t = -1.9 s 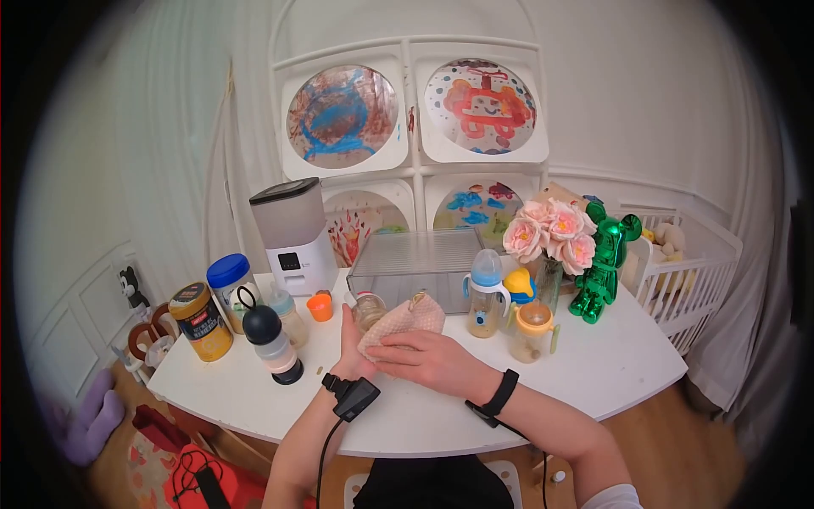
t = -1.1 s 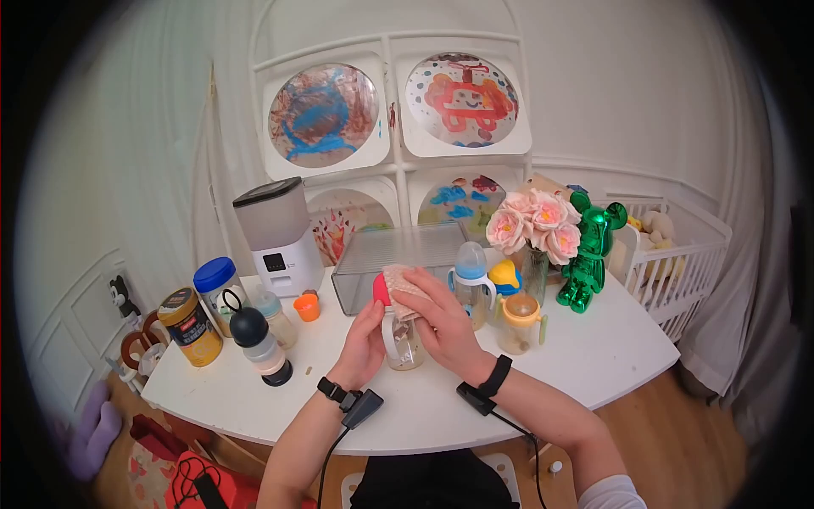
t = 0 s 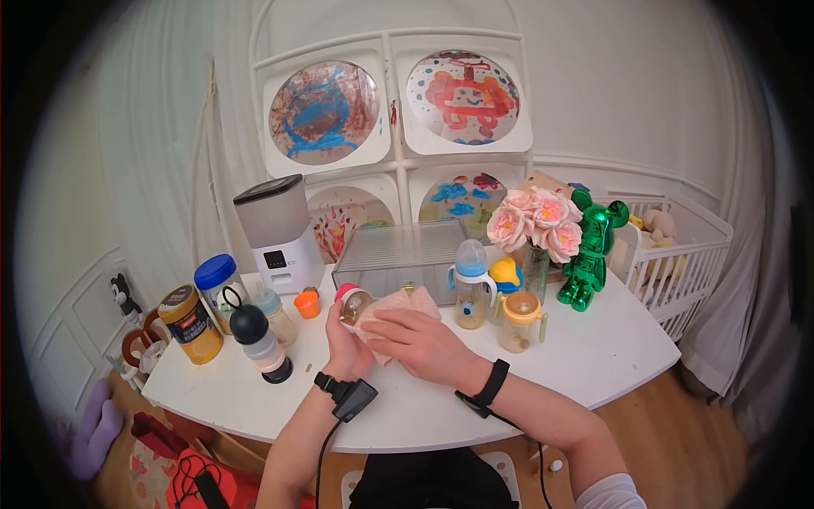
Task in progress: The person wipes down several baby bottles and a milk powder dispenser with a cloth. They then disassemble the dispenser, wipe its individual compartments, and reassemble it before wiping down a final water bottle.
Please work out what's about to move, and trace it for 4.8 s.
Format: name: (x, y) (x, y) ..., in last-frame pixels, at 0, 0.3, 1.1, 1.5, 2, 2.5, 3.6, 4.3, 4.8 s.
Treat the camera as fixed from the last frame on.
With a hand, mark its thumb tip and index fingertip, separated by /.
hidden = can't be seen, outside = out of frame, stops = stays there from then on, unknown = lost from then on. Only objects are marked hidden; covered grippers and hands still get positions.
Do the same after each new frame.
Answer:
baby bottle with pink cap: (356, 308) (354, 301) (371, 303) (387, 313) (353, 299) (340, 298) (390, 298) (373, 292) (351, 297)
pink cloth: (402, 309) (385, 308) (415, 291) (407, 292) (385, 324) (386, 323) (423, 304) (416, 322) (387, 326)
left hand: (339, 297)/(368, 294) (333, 301)/(367, 296) (360, 295)/(357, 274) (381, 305)/(381, 280) (329, 295)/(350, 286) (315, 300)/(347, 284) (383, 306)/(373, 273) (352, 291)/(356, 266) (325, 285)/(361, 288)
right hand: (396, 352)/(372, 339) (388, 362)/(359, 350) (426, 303)/(413, 286) (412, 315)/(405, 279) (404, 345)/(380, 319) (398, 346)/(370, 338) (426, 303)/(421, 278) (417, 316)/(408, 295) (392, 365)/(365, 363)

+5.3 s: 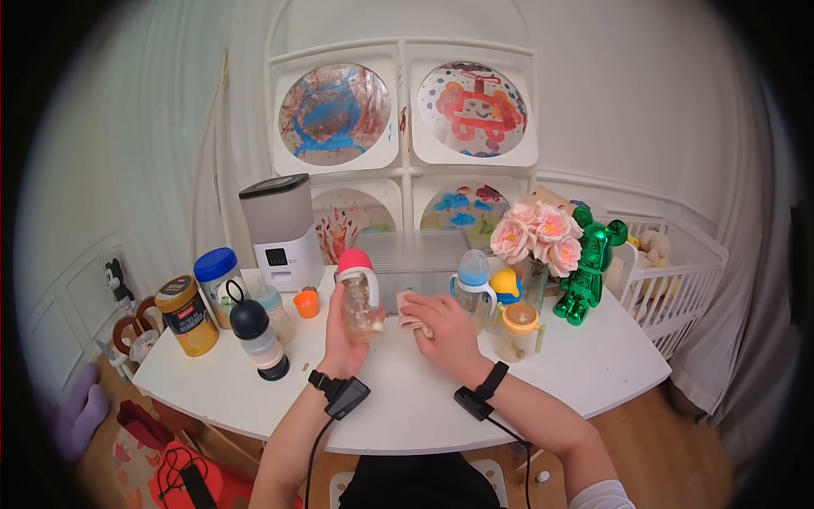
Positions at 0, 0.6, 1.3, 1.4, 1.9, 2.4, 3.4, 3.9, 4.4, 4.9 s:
baby bottle with pink cap: (360, 293) (375, 306) (347, 300) (348, 298) (352, 292) (394, 313) (367, 301) (353, 306) (360, 298) (387, 312)
pink cloth: (412, 312) (399, 320) (380, 341) (380, 333) (391, 339) (429, 285) (387, 325) (393, 319) (409, 300) (407, 299)
left hand: (336, 284)/(359, 282) (357, 291)/(380, 291) (323, 291)/(362, 296) (323, 292)/(365, 299) (324, 286)/(356, 283) (379, 302)/(400, 297) (351, 295)/(382, 295) (319, 297)/(361, 292) (333, 292)/(352, 281) (371, 304)/(379, 285)
right hand: (420, 332)/(405, 313) (410, 334)/(411, 316) (392, 370)/(377, 365) (389, 370)/(376, 364) (402, 344)/(392, 336) (429, 302)/(434, 266) (406, 344)/(381, 325) (400, 350)/(376, 339) (419, 328)/(406, 297) (417, 323)/(405, 289)

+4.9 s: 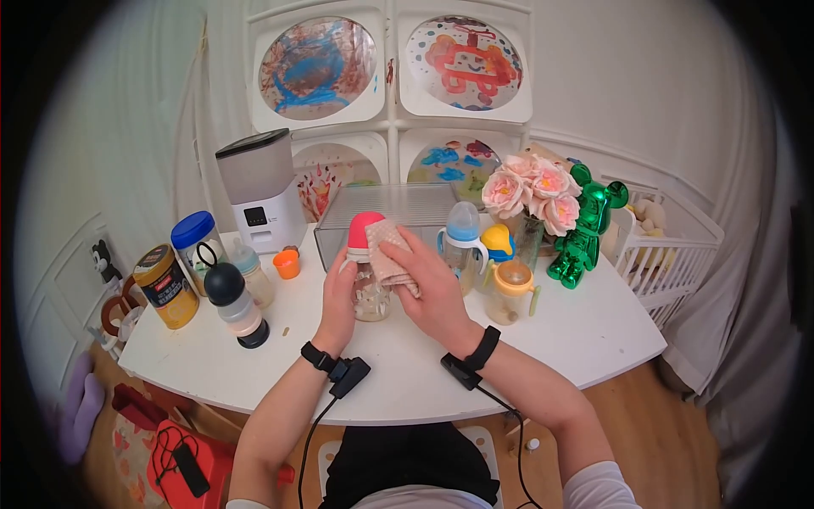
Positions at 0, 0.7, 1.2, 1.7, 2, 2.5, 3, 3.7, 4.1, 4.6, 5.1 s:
baby bottle with pink cap: (369, 270) (338, 261) (336, 257) (387, 261) (370, 255) (346, 250) (332, 246) (335, 244) (366, 249) (373, 272) (366, 250)
pink cloth: (390, 255) (370, 282) (381, 302) (421, 238) (406, 255) (395, 284) (369, 265) (394, 263) (416, 234) (396, 254) (390, 244)
left hand: (351, 260)/(361, 240) (309, 258)/(342, 255) (300, 253)/(330, 243) (395, 284)/(374, 234) (370, 262)/(348, 230) (323, 250)/(333, 226) (311, 249)/(334, 238) (306, 239)/(334, 228) (378, 274)/(358, 232) (376, 292)/(373, 246) (378, 272)/(350, 233)
right hand: (401, 281)/(388, 243) (385, 309)/(356, 293) (399, 318)/(378, 304) (425, 258)/(427, 223) (408, 270)/(406, 233) (398, 287)/(391, 264) (386, 300)/(365, 255) (415, 280)/(396, 256) (430, 260)/(415, 229) (415, 273)/(396, 249) (399, 284)/(376, 245)

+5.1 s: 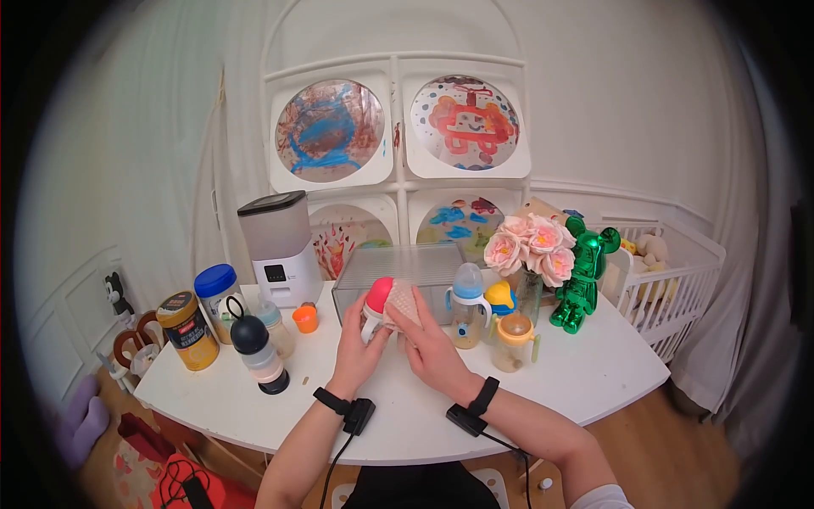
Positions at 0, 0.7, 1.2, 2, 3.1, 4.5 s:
baby bottle with pink cap: (380, 309) (393, 298) (459, 318) (466, 339) (478, 334) (478, 334)
pink cloth: (402, 304) (426, 368) (431, 372) (433, 372) (415, 374) (415, 373)
stacked milk powder dispenser with navy lid: (259, 355) (259, 355) (259, 355) (259, 355) (259, 355) (358, 331)
left hand: (391, 328)/(366, 294) (398, 306)/(374, 279) (468, 337)/(453, 302) (453, 351)/(460, 316) (379, 315)/(376, 305) (372, 333)/(345, 298)
right hand: (411, 339)/(390, 305) (407, 389)/(406, 388) (395, 396)/(397, 393) (396, 400)/(389, 393) (401, 400)/(382, 391) (403, 397)/(382, 391)

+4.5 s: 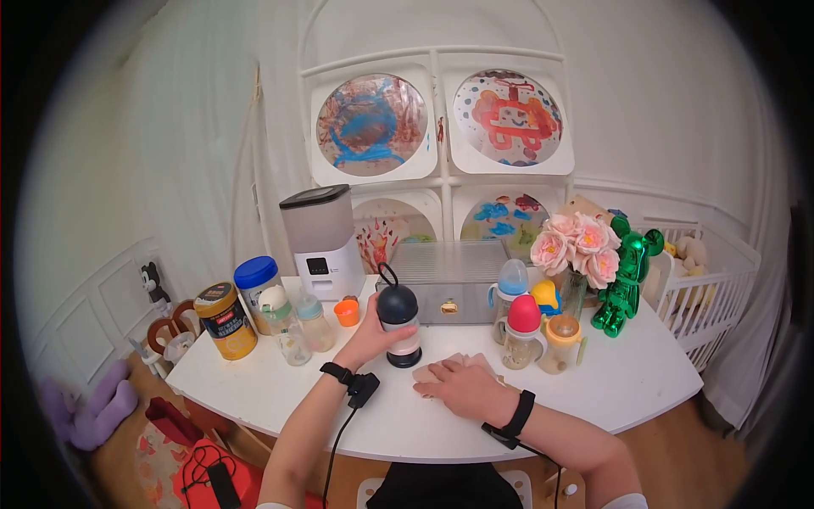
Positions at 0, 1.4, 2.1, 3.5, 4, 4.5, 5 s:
pink cloth: (455, 372) (399, 341) (422, 373) (394, 351) (407, 370) (435, 305) (410, 329)
stacked milk powder dispenser with navy lid: (401, 327) (392, 317) (379, 319) (383, 324) (382, 326) (407, 343) (400, 339)
left hand: (415, 330)/(388, 293) (366, 306)/(408, 309) (351, 304)/(390, 308) (356, 307)/(395, 309) (352, 306)/(388, 308) (383, 316)/(405, 307) (373, 310)/(402, 306)
right hand: (442, 394)/(421, 388) (414, 354)/(386, 338) (436, 368)/(421, 365) (421, 368)/(386, 356) (428, 372)/(404, 368) (452, 321)/(435, 297) (430, 349)/(404, 320)

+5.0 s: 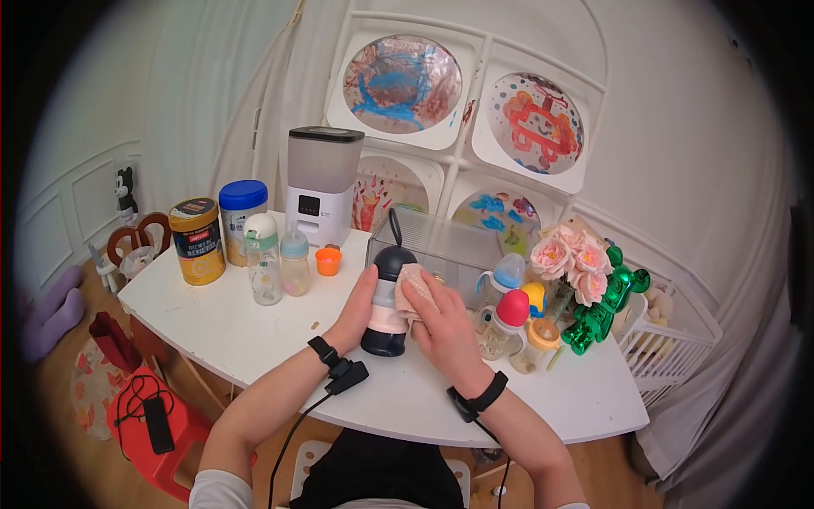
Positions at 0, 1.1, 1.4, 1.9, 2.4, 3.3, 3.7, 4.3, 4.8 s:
pink cloth: (411, 294) (394, 347) (427, 324) (423, 291) (388, 316) (439, 299) (424, 286) (387, 336) (409, 366)
stacked milk powder dispenser with navy lid: (388, 302) (379, 289) (378, 287) (391, 308) (368, 284) (376, 286) (393, 309) (370, 285) (384, 292)
left hand: (370, 265)/(397, 268) (375, 271)/(374, 256) (366, 267)/(373, 251) (391, 279)/(392, 269) (365, 260)/(367, 255) (359, 259)/(378, 261) (398, 285)/(397, 270) (352, 257)/(373, 261) (363, 264)/(387, 267)
right hand: (424, 319)/(410, 282) (409, 347)/(394, 345) (440, 325)/(422, 316) (429, 313)/(420, 279) (409, 339)/(388, 318) (451, 306)/(441, 291) (430, 307)/(423, 276) (404, 347)/(386, 335) (421, 353)/(411, 355)

